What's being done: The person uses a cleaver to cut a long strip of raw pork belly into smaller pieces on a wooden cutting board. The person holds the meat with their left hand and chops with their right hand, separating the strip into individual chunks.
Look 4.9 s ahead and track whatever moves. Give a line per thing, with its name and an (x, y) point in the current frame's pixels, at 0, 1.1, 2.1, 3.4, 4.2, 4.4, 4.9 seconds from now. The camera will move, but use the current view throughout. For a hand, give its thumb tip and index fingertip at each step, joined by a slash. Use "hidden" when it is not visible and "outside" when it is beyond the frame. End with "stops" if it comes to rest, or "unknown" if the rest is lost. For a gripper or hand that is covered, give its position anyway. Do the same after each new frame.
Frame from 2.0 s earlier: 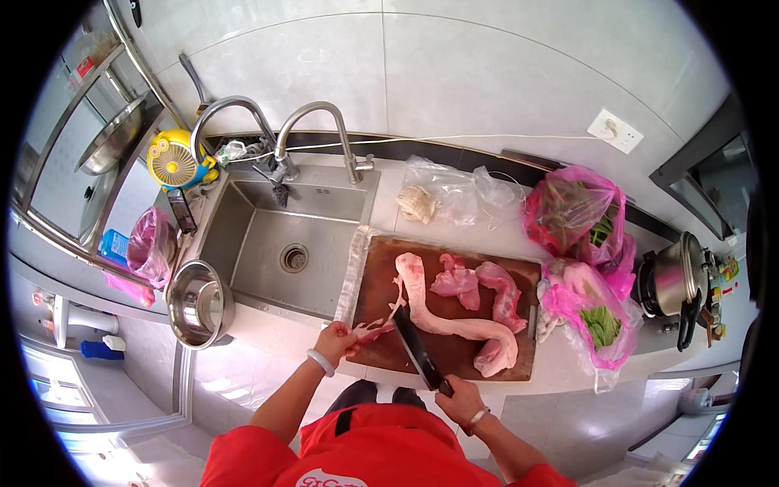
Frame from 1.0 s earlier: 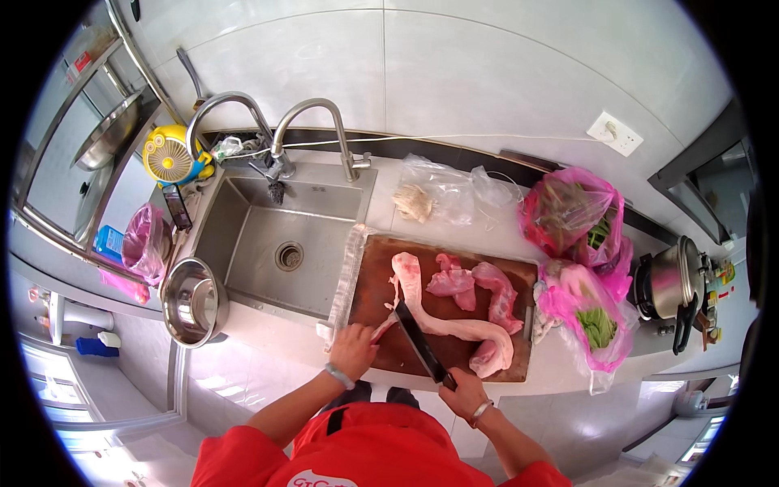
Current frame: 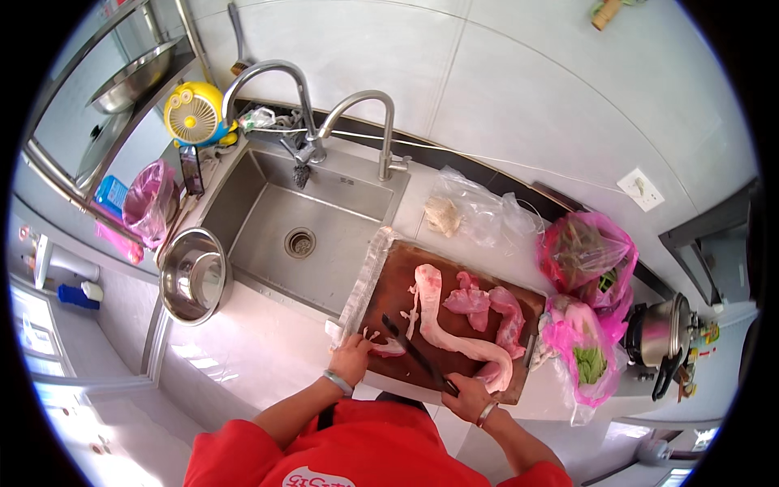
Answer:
black cleaver: (414, 351) hidden (347, 348) (351, 338) (340, 349) (340, 347) (338, 332)
left hand: (369, 354)/(371, 344) (385, 369)/(382, 354) (383, 369)/(380, 352) (363, 355)/(362, 347) (374, 366)/(375, 357) (376, 364)/(375, 358) (383, 366)/(381, 353)
right hand: (444, 393)/(446, 382) (449, 361)/(447, 353) (397, 356)/(398, 349) (396, 356)/(392, 348) (394, 364)/(389, 353) (394, 363)/(390, 353) (386, 352)/(384, 343)

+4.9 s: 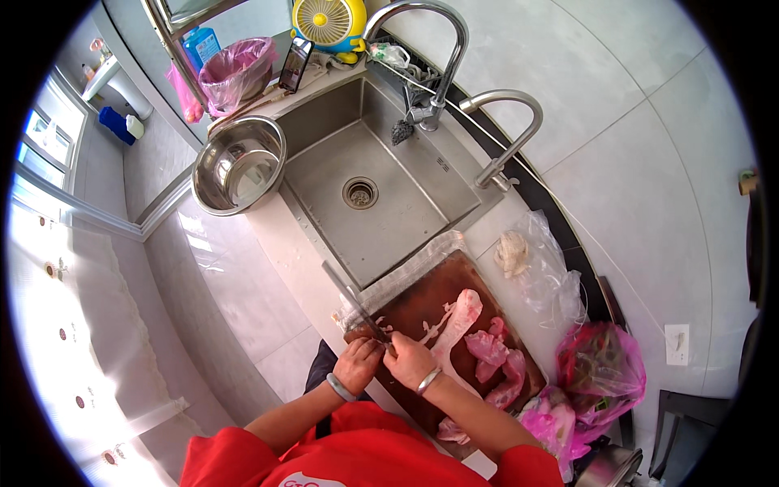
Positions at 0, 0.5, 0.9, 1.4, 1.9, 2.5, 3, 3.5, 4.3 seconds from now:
black cleaver: (355, 303) (358, 327) (366, 324) (374, 322) (366, 331) (398, 293) (389, 311) (378, 330) (408, 338)
small lean pork piece: (381, 341) (385, 348) (386, 346) (391, 346) (390, 348) (392, 349) stops
left hand: (376, 360)/(382, 347) (382, 366)/(390, 354) (384, 363)/(392, 352) (387, 363)/(394, 353) (387, 367)/(394, 356) (383, 364)/(387, 354) (390, 366)/(404, 350) (389, 365)/(397, 354) (384, 357)/(386, 351)
right hand: (389, 350)/(392, 340) (407, 362)/(412, 355) (410, 363)/(414, 356) (415, 363)/(420, 359) (411, 368)/(414, 359) (425, 340)/(432, 334) (430, 352)/(432, 344) (428, 361)/(431, 354) (443, 377)/(447, 371)

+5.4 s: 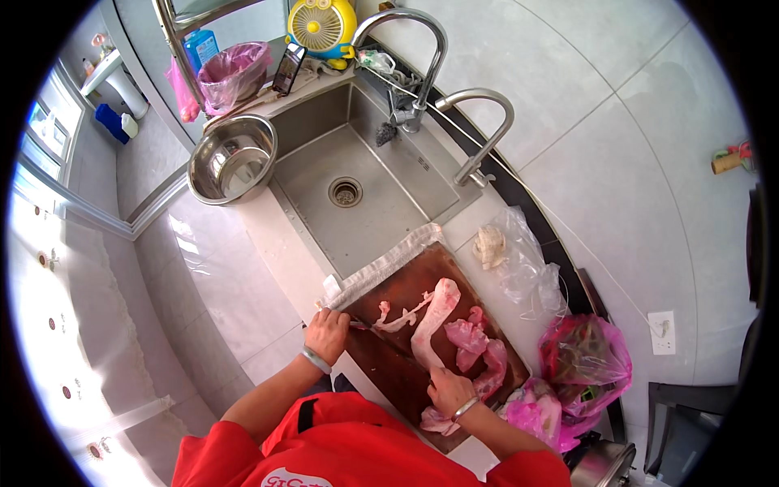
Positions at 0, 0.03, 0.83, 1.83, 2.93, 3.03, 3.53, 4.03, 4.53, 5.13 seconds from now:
black cleaver: (392, 346) (393, 347) (416, 354) (451, 403) (439, 450) (445, 451) (458, 452) (456, 446) (461, 437) (437, 413)
long pork belly strip: (426, 356) (426, 356) (426, 356) (426, 356) (459, 399) (462, 401) (467, 409) (470, 411) (516, 432) (473, 383)
small lean pork piece: (358, 325) (358, 325) (362, 341) (439, 337) hidden hidden hidden hidden hidden hidden
left hand: (346, 325)/(344, 323) (345, 325)/(344, 323) (360, 338)/(371, 332) (442, 340)/(433, 335) (443, 420)/(451, 398) (450, 417)/(446, 401) (444, 411)/(437, 395) (424, 426)/(445, 414) (484, 377)/(483, 378) (416, 343)/(426, 334)
right hand: (430, 385)/(435, 376) (432, 387)/(437, 378) (431, 405)/(441, 403) (420, 448)/(421, 446) (396, 477)/(396, 477) (403, 479)/(403, 479) (423, 484)/(425, 485) (427, 481)/(429, 480) (433, 476)/(435, 474) (421, 457)/(426, 451)

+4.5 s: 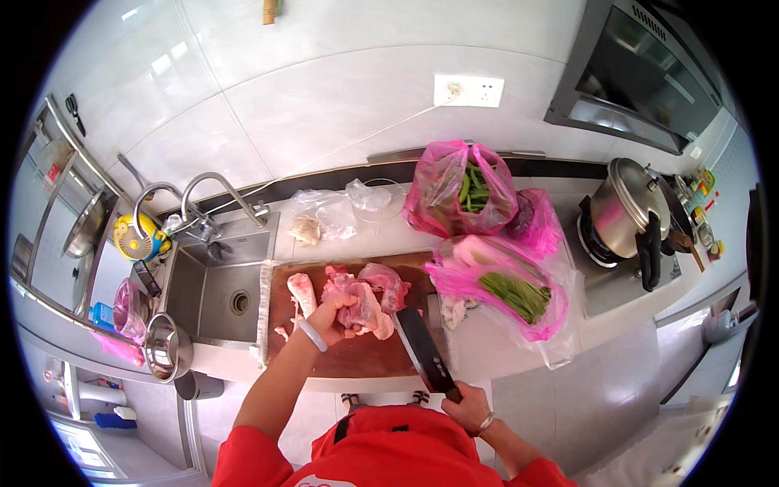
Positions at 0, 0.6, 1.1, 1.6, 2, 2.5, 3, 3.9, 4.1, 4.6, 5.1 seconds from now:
black cleaver: (422, 349) (383, 354) (388, 343) (419, 357) (419, 375) (428, 382) (412, 369) (412, 366) (412, 363) (411, 342) (411, 357)
long pork belly strip: (357, 307) (323, 313) (330, 330) (327, 331) (356, 338) (326, 338) stops
left hand: (354, 300)/(365, 300) (302, 330)/(309, 319) (356, 358)/(365, 351) (366, 339)/(378, 325) (348, 342)/(359, 331) (394, 365)/(395, 352) (387, 357)/(384, 354) (385, 361)/(382, 360) (386, 362)/(382, 361) (380, 364)/(375, 361) (384, 361)/(381, 360)
right hand: (443, 398)/(449, 394) (415, 394)/(418, 385) (422, 384)/(423, 375) (441, 403)/(447, 401) (427, 423)/(434, 422) (416, 435)/(419, 434) (416, 420)/(422, 419) (428, 416)/(430, 414) (427, 410)/(429, 408) (417, 391)/(420, 393) (423, 409)/(426, 408)

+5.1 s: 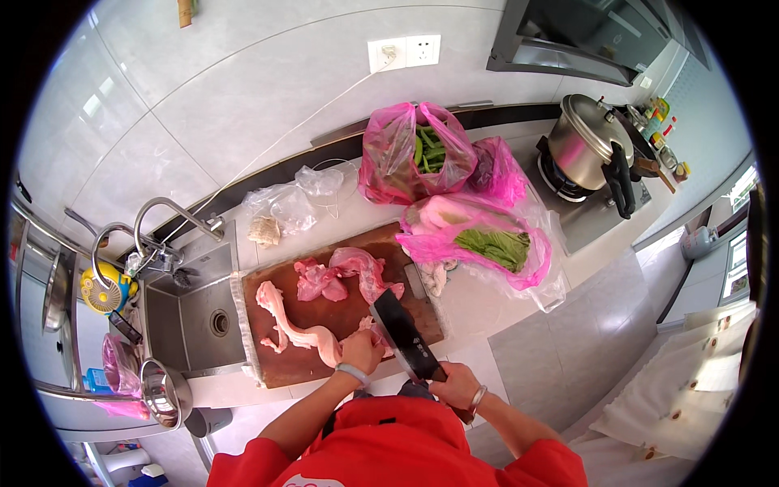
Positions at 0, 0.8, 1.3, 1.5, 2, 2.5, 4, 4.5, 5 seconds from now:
black cleaver: (404, 335) (399, 342) (390, 319) (393, 313) (396, 325) (387, 335) (392, 334) (387, 313) (386, 319)
left hand: (378, 346)/(374, 345) (379, 346)/(375, 347) (379, 352)/(376, 351) (369, 350)/(366, 347) (380, 354)/(378, 346) (373, 353)/(372, 348) (376, 348)/(373, 348) (365, 359)/(361, 355) (373, 346)/(368, 344)
right hand: (432, 384)/(434, 382) (420, 391)/(425, 390) (410, 367)/(415, 365) (412, 362)/(417, 362) (422, 375)/(423, 373) (419, 379)/(421, 372) (413, 384)/(418, 383) (403, 363)/(408, 362) (409, 369)/(416, 367)

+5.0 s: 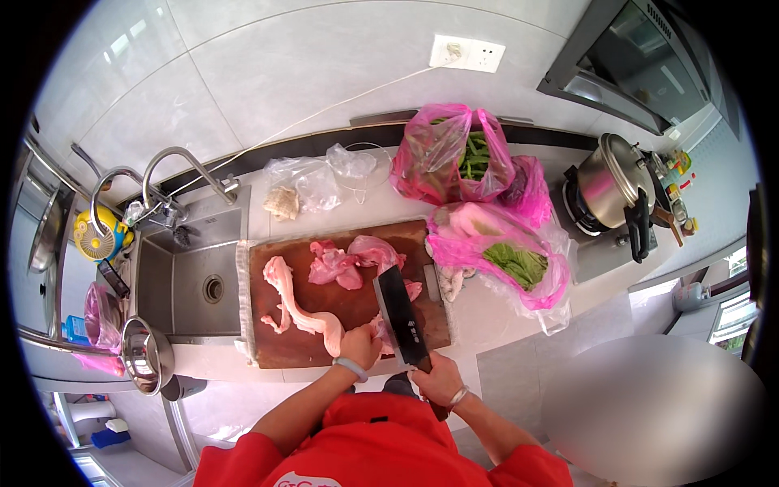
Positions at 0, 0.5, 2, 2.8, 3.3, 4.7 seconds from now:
black cleaver: (400, 317) (398, 328) (410, 322) (413, 324) (395, 321) (361, 277)
left hand: (378, 341)/(373, 338) (379, 342)/(373, 341) (379, 330)/(373, 323) (373, 320)/(372, 322) (369, 315)/(365, 318) (344, 337)/(346, 333)
right hand: (415, 370)/(421, 370) (408, 379)/(411, 379) (425, 375)/(428, 372) (425, 380)/(429, 377) (404, 377)/(406, 376) (375, 325)/(381, 318)

